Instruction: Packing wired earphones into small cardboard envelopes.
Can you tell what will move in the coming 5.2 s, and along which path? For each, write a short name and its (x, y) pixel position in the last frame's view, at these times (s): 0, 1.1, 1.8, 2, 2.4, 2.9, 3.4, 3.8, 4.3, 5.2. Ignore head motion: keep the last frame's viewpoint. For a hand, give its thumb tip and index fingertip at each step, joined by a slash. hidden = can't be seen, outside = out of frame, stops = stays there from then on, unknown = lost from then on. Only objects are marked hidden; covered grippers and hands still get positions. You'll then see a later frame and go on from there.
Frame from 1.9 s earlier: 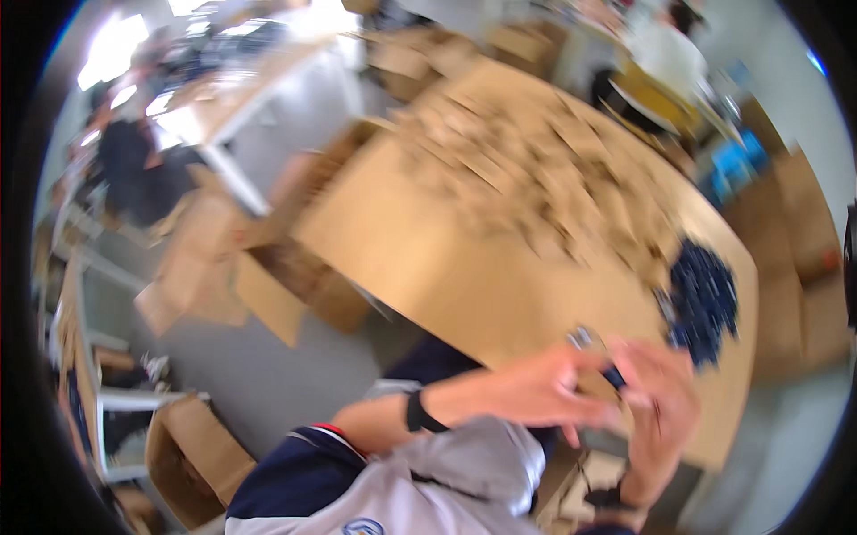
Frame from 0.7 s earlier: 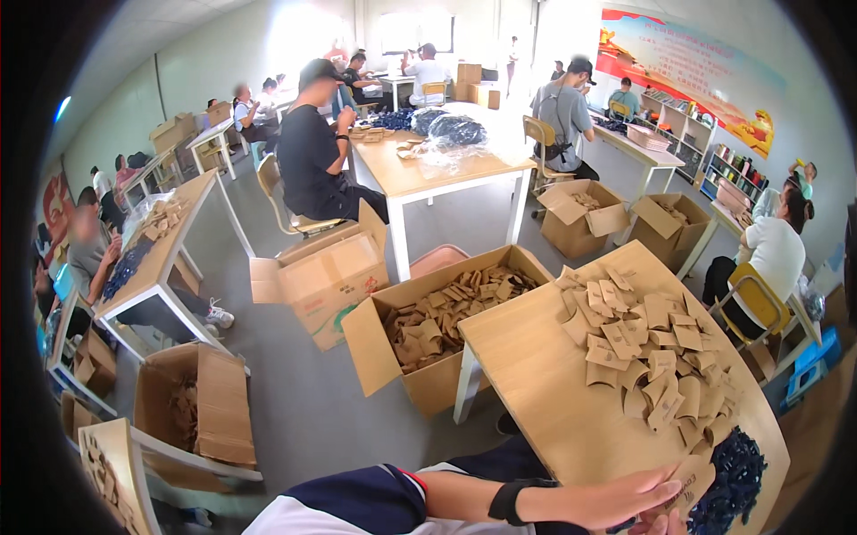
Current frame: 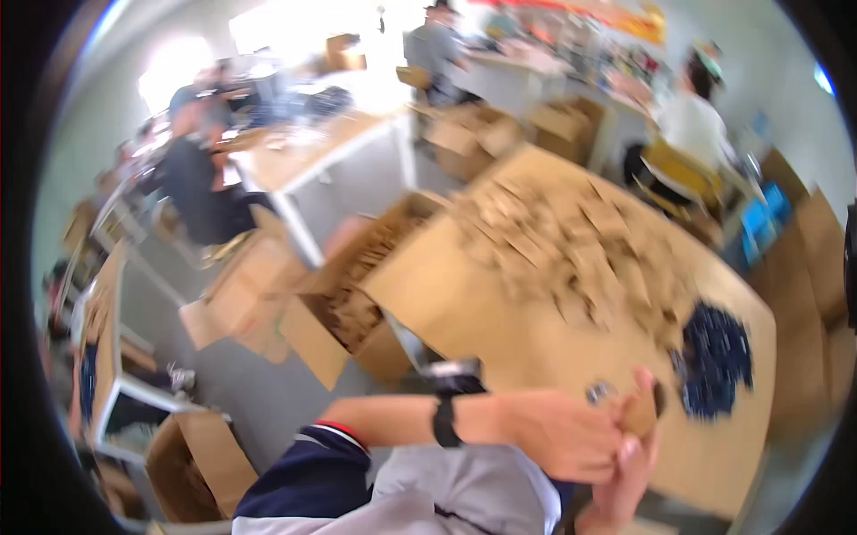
small brown cardboard envelope: (641, 412) (608, 449) (635, 434) (604, 442) (634, 409) (639, 384) (603, 469) (579, 491) (599, 474) hidden
left hand: (600, 459)/(606, 452) (608, 457)/(626, 401) (612, 432)/(640, 417) (584, 451)/(636, 422) (640, 405)/(652, 400) (625, 402)/(642, 389) (605, 438)/(608, 445) (595, 478)/(603, 479) (558, 499)/(587, 464) (517, 388)/(524, 339)
right hand: (632, 443)/(639, 381) (580, 452)/(590, 430) (639, 420)/(642, 398) (625, 433)/(621, 422) (639, 423)/(638, 418) (639, 420)/(645, 413) (575, 468)/(587, 452) (550, 518)/(556, 449) (601, 469)/(600, 441) (577, 431)/(598, 407)

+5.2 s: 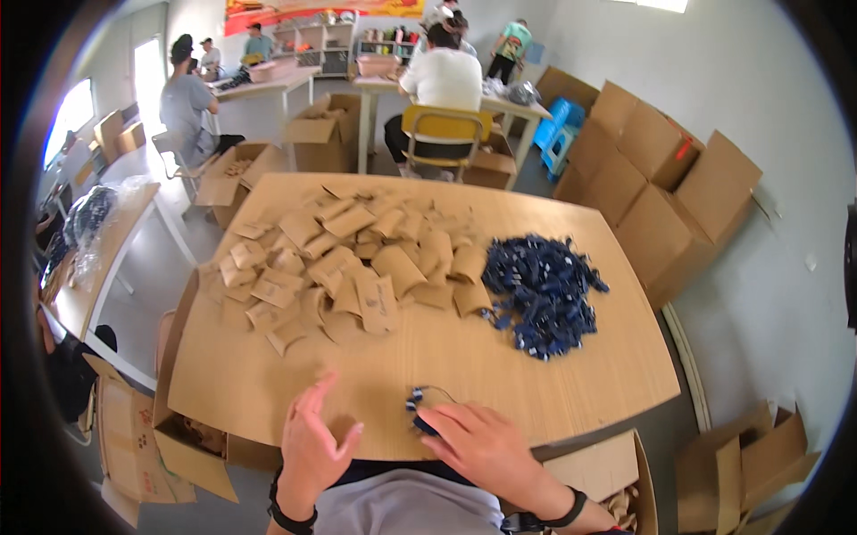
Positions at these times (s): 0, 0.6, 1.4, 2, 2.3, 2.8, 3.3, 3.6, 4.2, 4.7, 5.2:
small brown cardboard envelope: (285, 337) (285, 337) (285, 337) (285, 337) (285, 337) (295, 341) (308, 402) (418, 431) (386, 433) (380, 456) (385, 440)
navy wired earphones: (426, 412) (430, 406) (427, 443) (478, 421) (507, 394) (545, 321) (554, 269) (591, 334) (556, 432) (420, 437) (423, 419)
left hand: (353, 430)/(324, 384) (388, 436)/(384, 418) (427, 414)/(432, 393) (459, 434)/(453, 414) (449, 433)/(438, 426) (313, 373)/(300, 341) (325, 400)/(328, 377) (462, 430)/(457, 414) (433, 445)/(431, 427) (440, 464)/(440, 428) (435, 456)/(438, 430)
right hand: (432, 446)/(433, 417) (436, 427)/(435, 408) (432, 458)/(439, 436) (469, 437)/(479, 402) (488, 404)/(494, 385) (522, 334)/(536, 298) (540, 276)/(550, 239) (577, 360)/(589, 319) (515, 485)/(505, 471) (409, 445)/(383, 435) (426, 422)/(395, 414)

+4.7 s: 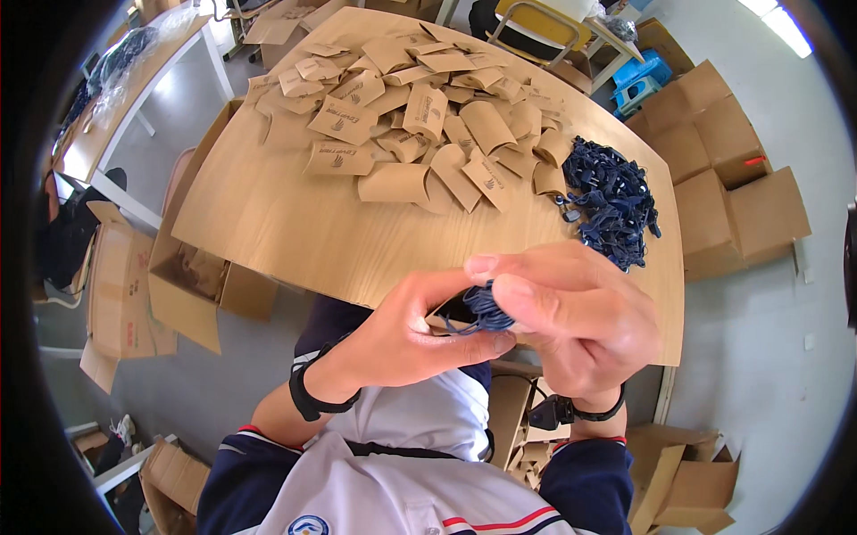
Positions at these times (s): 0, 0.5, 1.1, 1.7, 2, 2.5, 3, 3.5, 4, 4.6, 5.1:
small brown cardboard envelope: (458, 318) (454, 300) (443, 306) (468, 269) (549, 246) (561, 303) (524, 343) (524, 368) (563, 301) (544, 298) (555, 271)
navy wired earphones: (489, 306) (479, 286) hidden hidden hidden hidden hidden hidden hidden hidden hidden
left hand: (505, 345)/(516, 301) (493, 335)/(498, 305) (482, 327)/(487, 325) (468, 240)/(514, 237) (510, 265)/(505, 217) (492, 355)/(512, 349) (508, 360)/(480, 334) (521, 363)/(531, 290) (510, 330)/(541, 309) (512, 305)/(561, 253) (517, 299)/(537, 284)
right hand: (502, 310)/(497, 286) (505, 289)/(486, 268) (478, 319)/(463, 293) (470, 315)/(486, 279) (530, 300)/(534, 295) (524, 334)/(542, 246) (473, 349)/(461, 321) (481, 363)/(486, 341) (522, 298)/(524, 259) (530, 310)/(544, 307) (525, 316)/(538, 308)

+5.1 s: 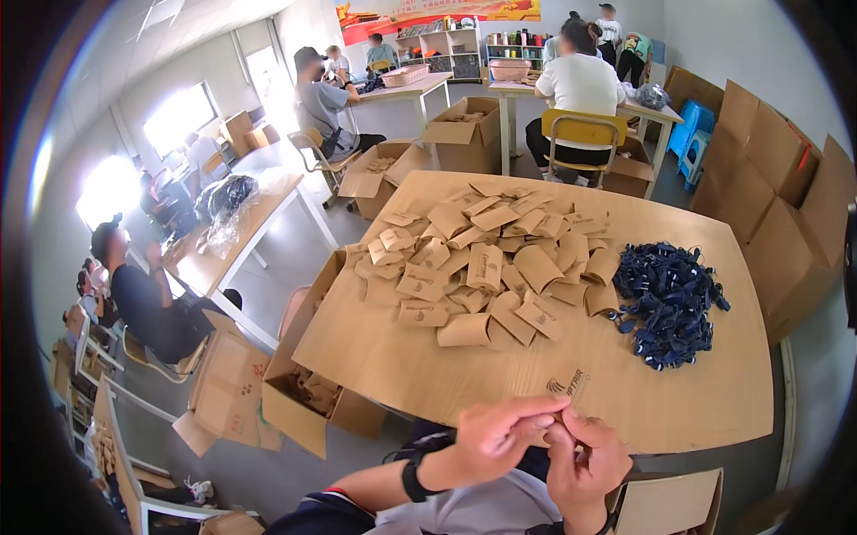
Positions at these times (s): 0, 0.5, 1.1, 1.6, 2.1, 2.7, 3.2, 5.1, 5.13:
small brown cardboard envelope: (562, 385) (589, 476) (611, 496) (604, 465) (597, 435) (560, 452) (561, 405) hidden hidden
navy wired earphones: hidden hidden hidden hidden hidden hidden hidden (707, 256) (686, 253)
left hand: (545, 410)/(561, 397) (571, 460)/(593, 456) (579, 500)/(607, 478) (572, 470)/(600, 437) (570, 454)/(600, 402) (547, 479)/(567, 416) (439, 452)/(439, 383) (638, 358)/(637, 272) (645, 354)/(642, 271)
right hand: (559, 424)/(567, 417) (564, 462)/(577, 442) (590, 516)/(576, 487) (611, 451)/(578, 428) (610, 427)/(576, 406) (588, 443)/(530, 435) (575, 407)/(539, 387) (775, 234)/(753, 213) (767, 240)/(742, 217)

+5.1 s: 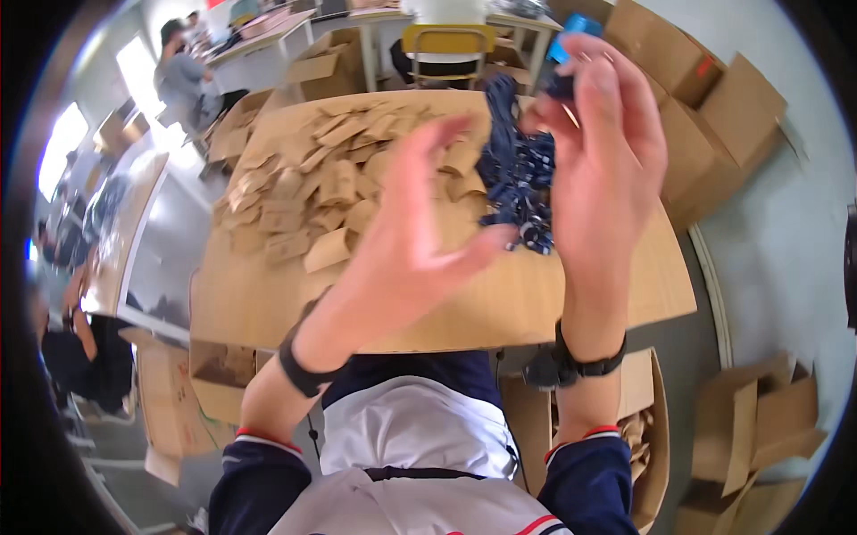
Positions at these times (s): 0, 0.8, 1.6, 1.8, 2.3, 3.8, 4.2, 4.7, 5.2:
small brown cardboard envelope: (287, 246) (287, 246) (287, 246) (292, 253) (355, 311) (371, 342) (350, 314) (361, 296) (368, 335)
navy wired earphones: (506, 104) (439, 321) (420, 277) (425, 252) (377, 211) hidden hidden hidden hidden
left hand: (495, 229)/(466, 140) (406, 310)/(402, 306) (295, 284)/(292, 243) (280, 274)/(282, 242) (361, 323)/(358, 294) (393, 352)/(393, 332) (344, 309)/(384, 296) (359, 324)/(342, 268) (360, 365)/(366, 349)
right hand: (615, 73)/(578, 57) (422, 359)/(431, 278) (425, 285)/(413, 258) (426, 257)/(420, 226) (385, 214)/(374, 168) (390, 339)/(357, 319) (387, 358)/(381, 317) (380, 349)/(383, 313) (435, 345)/(422, 286)

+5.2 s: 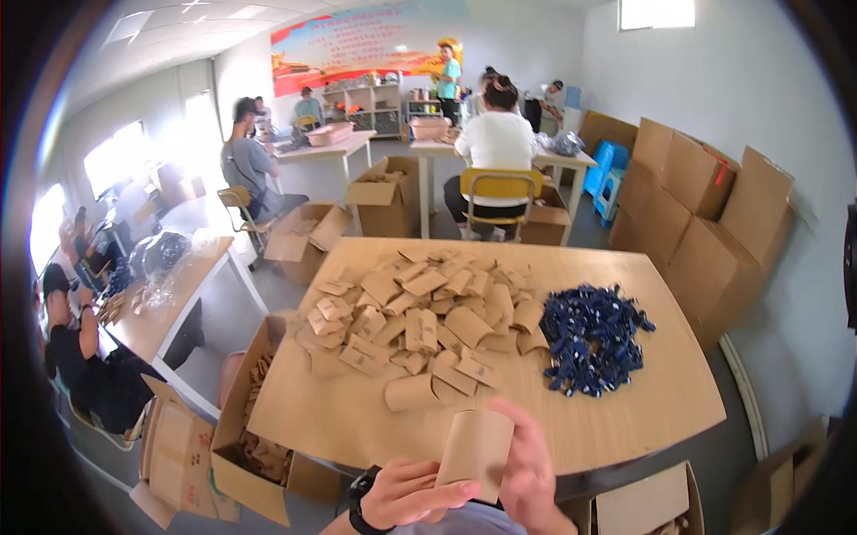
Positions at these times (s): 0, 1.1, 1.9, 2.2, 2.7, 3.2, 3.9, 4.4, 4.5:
small brown cardboard envelope: (475, 455) (482, 451) (520, 433) (483, 461) (493, 449) (506, 402) (517, 517) (506, 530) (502, 530)
left hand: (459, 478)/(471, 465) (478, 448)/(457, 396) (493, 464)/(498, 447) (464, 474)/(503, 424) (495, 454)/(508, 444) (504, 424)/(509, 412) (520, 490)/(534, 492) (513, 513)/(515, 520) (509, 525)/(511, 528)
right hand: (539, 460)/(522, 420) (462, 460)/(461, 432) (507, 449)/(506, 415) (497, 449)/(497, 435) (515, 462)/(510, 447) (514, 436)/(529, 417) outside/(494, 519) outside/(478, 533) outside/(473, 519)

